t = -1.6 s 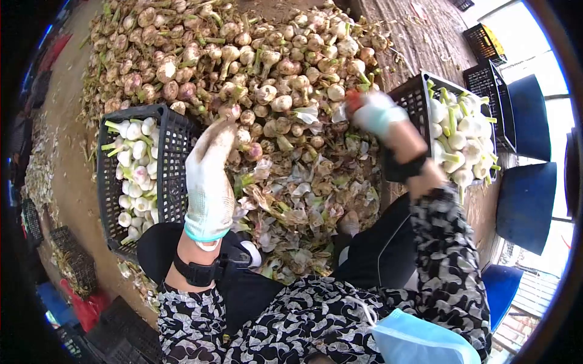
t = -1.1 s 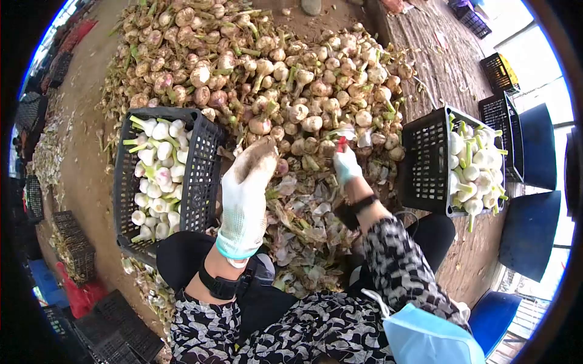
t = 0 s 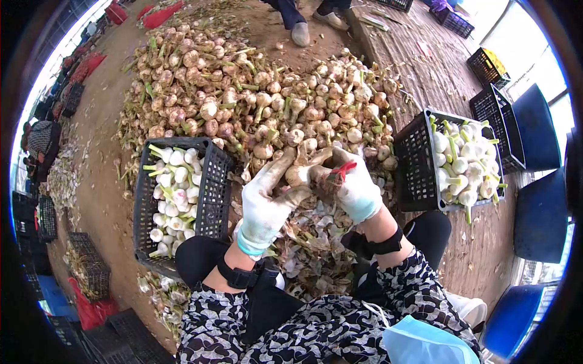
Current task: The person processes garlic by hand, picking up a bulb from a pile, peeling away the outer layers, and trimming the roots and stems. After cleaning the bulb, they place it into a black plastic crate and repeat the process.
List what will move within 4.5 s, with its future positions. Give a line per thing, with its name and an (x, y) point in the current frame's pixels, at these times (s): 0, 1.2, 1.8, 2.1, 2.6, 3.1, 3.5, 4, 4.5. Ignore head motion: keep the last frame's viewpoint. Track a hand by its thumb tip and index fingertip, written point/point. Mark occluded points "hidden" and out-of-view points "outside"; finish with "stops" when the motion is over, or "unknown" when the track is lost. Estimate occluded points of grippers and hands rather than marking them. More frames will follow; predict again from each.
small red-handled knife: (342, 171) (347, 169) (356, 182) (366, 167) (324, 173) (307, 209) (348, 177) (302, 197) (302, 221)
garlic bulb with thin stem: (300, 173) (304, 175) (295, 178) (303, 181) (292, 183) (293, 190) (281, 185) (280, 187) hidden
left hand: (309, 193)/(291, 156) (302, 180)/(301, 163) (303, 188)/(297, 159) (301, 189)/(302, 158) (283, 174)/(286, 145) (293, 180)/(297, 154) (261, 171)/(275, 149) (248, 162)/(271, 160) (197, 153)/(167, 143)
right hand: (316, 168)/(314, 166) (327, 174)/(321, 162) (332, 192)/(331, 188) (330, 163)/(327, 161) (312, 171)/(303, 163) (301, 195)/(306, 179) (319, 185)/(314, 179) (296, 185)/(296, 170) (307, 218)/(308, 214)

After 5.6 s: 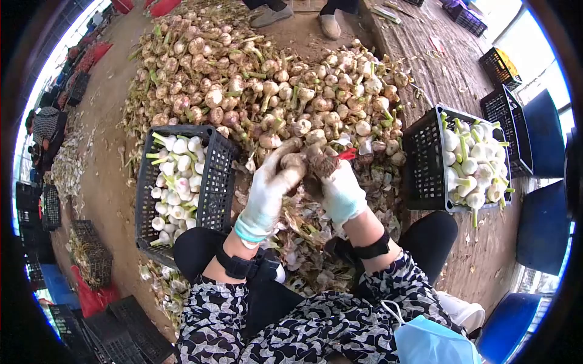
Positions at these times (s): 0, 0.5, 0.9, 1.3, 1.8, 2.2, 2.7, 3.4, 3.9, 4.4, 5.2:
small red-handled knife: (345, 156) (345, 161) (347, 147) (353, 150) (331, 112) (336, 79) (370, 48) (351, 149) (358, 163) (377, 146) (371, 154)
small brownish garlic bulb: (293, 165) (294, 163) (298, 160) (298, 156) (278, 113) (290, 85) hidden hidden hidden hidden hidden
small garlic bulb with short stem: hidden hidden hidden hidden hidden hidden hidden (294, 163) (309, 163) (325, 160) (339, 165)
left hand: (294, 168)/(291, 141) (296, 179)/(285, 139) (307, 175)/(290, 135) (307, 174)/(279, 129) (283, 134)/(262, 107) (282, 122)/(265, 99) (307, 133)/(306, 121) (304, 182)/(289, 144) (314, 175)/(306, 148) (327, 163)/(320, 142) (337, 167)/(339, 152)
right hand: (307, 170)/(300, 160) (309, 160)/(303, 156) (317, 161)/(309, 153) (316, 149)/(307, 141) (301, 112)/(294, 104) (320, 84)/(313, 78) (352, 64)/(349, 65) (318, 143)/(312, 135) (326, 162)/(325, 150) (359, 158)/(346, 153) (357, 162)/(353, 156)

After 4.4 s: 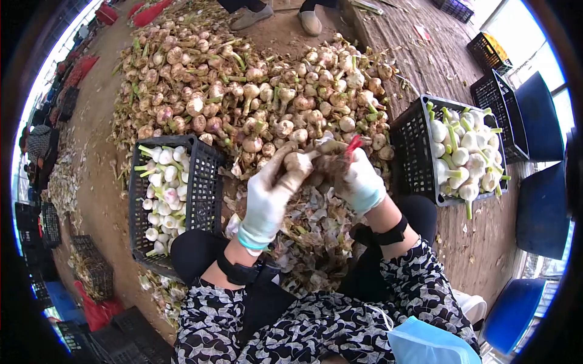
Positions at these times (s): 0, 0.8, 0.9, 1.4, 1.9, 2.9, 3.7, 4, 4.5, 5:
small red-handled knife: (352, 146) (350, 153) (352, 153) (347, 181) (351, 165) (360, 161) (352, 161) (341, 170) (354, 156) (346, 164)
small garlic bulb with short stem: (297, 165) (313, 168) (314, 167) (316, 182) (310, 175) (312, 177) (314, 175) (311, 167) (310, 169) (319, 176)
left hand: (299, 167)/(293, 146) (310, 171)/(313, 155) (305, 166)/(317, 157) (306, 176)/(310, 164) (320, 188)/(311, 157) (311, 188)/(313, 165) (310, 182)/(306, 156) (312, 172)/(313, 152) (300, 155)/(305, 134) (331, 175)/(334, 143)
right hand: (332, 160)/(319, 155) (336, 163)/(330, 157) (338, 161)/(331, 155) (327, 181)/(328, 167) (339, 153)/(339, 148) (324, 171)/(327, 179) (338, 172)/(335, 169) (322, 166)/(322, 159) (319, 167)/(310, 155) (307, 177)/(303, 160)

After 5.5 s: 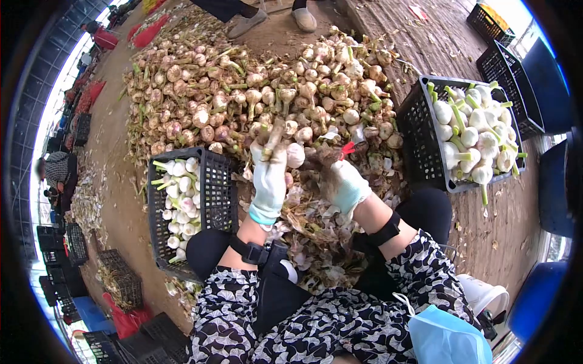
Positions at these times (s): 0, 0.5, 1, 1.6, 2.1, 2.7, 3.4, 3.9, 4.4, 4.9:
small red-handled knife: (346, 149) (329, 150) (358, 138) (349, 147) (327, 142) (310, 176) (329, 192) (344, 165) (338, 160) (353, 161)
small garlic bulb with short stem: (293, 156) (297, 158) (287, 159) (236, 176) hidden hidden hidden hidden hidden hidden
large garlic bulb with green stem: hidden hidden hidden hidden hidden hidden (270, 186) (295, 174) (298, 174) (297, 179)
left hand: (278, 148)/(279, 130) (291, 165)/(289, 147) (270, 159)/(271, 146) (223, 176)/(207, 153) (230, 181)/(220, 165) (201, 177)/(199, 166) (249, 174)/(273, 174) (309, 196)/(281, 155) (305, 187)/(285, 154) (291, 190)/(292, 162)
right hand: (326, 145)/(312, 151) (324, 154)/(318, 149) (323, 142)/(312, 149) (331, 164)/(326, 161) (333, 144)/(334, 136) (322, 177)/(325, 173) (322, 184)/(310, 168) (316, 167)/(313, 156) (321, 177)/(311, 161) (343, 159)/(326, 155)

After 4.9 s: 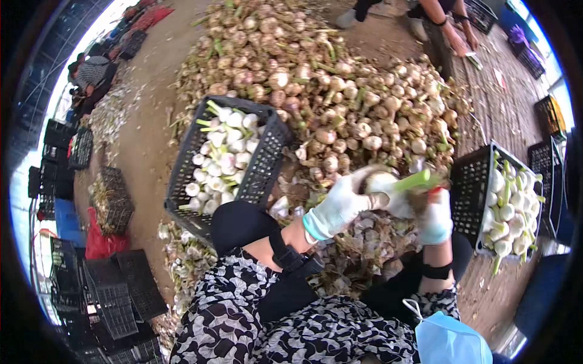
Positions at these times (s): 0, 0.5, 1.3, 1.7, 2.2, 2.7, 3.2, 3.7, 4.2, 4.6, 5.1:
small red-handled knife: (434, 192) (426, 186) (409, 197) (396, 204) (407, 204) (408, 203) (326, 226) (514, 170) (398, 150) (360, 143) (434, 196)
large garlic bulb with green stem: (383, 187) (369, 194) (381, 206) (371, 191) (374, 193) (352, 190) (315, 176) (508, 170) stops
large pinkish garlic bulb with green stem: (372, 143) (372, 143) (372, 143) (372, 143) (372, 143) (372, 143) (372, 143) (372, 143) (372, 143) (362, 155) (348, 172)
left hand: (384, 196)/(386, 169) (379, 210)/(381, 176) (384, 218)/(384, 184) (376, 196)/(377, 176) (380, 180)/(387, 176) (351, 162)/(361, 157) (305, 149)/(317, 144) (362, 160)/(364, 151) (354, 154)/(357, 149) (344, 156)/(347, 150) (358, 157)/(369, 164)
right hand: (426, 187)/(414, 176) (416, 192)/(411, 186) (407, 196)/(408, 192) (392, 195)/(394, 188) (405, 191)/(404, 185) (384, 203)/(390, 189) (338, 217)/(334, 209) (509, 166)/(513, 159) (411, 158)/(412, 154) (373, 143)/(374, 137) (405, 179)/(412, 158)

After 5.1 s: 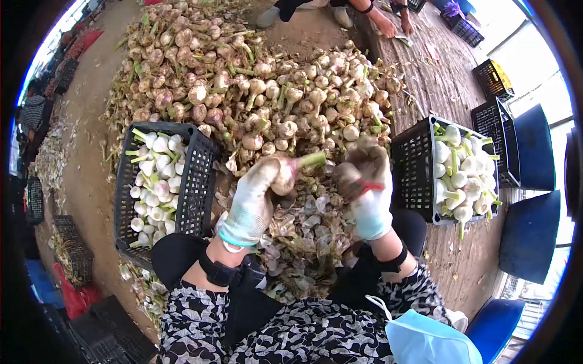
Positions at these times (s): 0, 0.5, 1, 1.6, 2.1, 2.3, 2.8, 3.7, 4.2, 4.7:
small red-handled knife: (370, 187) (361, 189) (362, 186) (373, 181) (322, 225) (357, 185) (337, 193) (350, 197) (347, 196) (318, 212)
large pinkish garlic bulb with green stem: (281, 175) (299, 176) (301, 179) (297, 188) (292, 198) (294, 200) (299, 204) (296, 199) (279, 199) (287, 199)
left hand: (276, 166)/(293, 169) (317, 203)/(312, 153) (323, 201)/(310, 152) (320, 197)/(316, 172) (315, 216)/(314, 177) (313, 218)/(315, 176) (314, 220)/(315, 181) (318, 217)/(316, 176) (284, 169)/(292, 158) (280, 166)/(288, 155)
right hand: (334, 177)/(338, 153) (334, 177)/(327, 173) (335, 181)/(331, 173) (364, 185)/(350, 175) (340, 211)/(331, 204) (319, 197)/(318, 188) (334, 191)/(339, 188) (329, 193)/(332, 191) (318, 197)/(318, 183) (310, 202)/(313, 178)

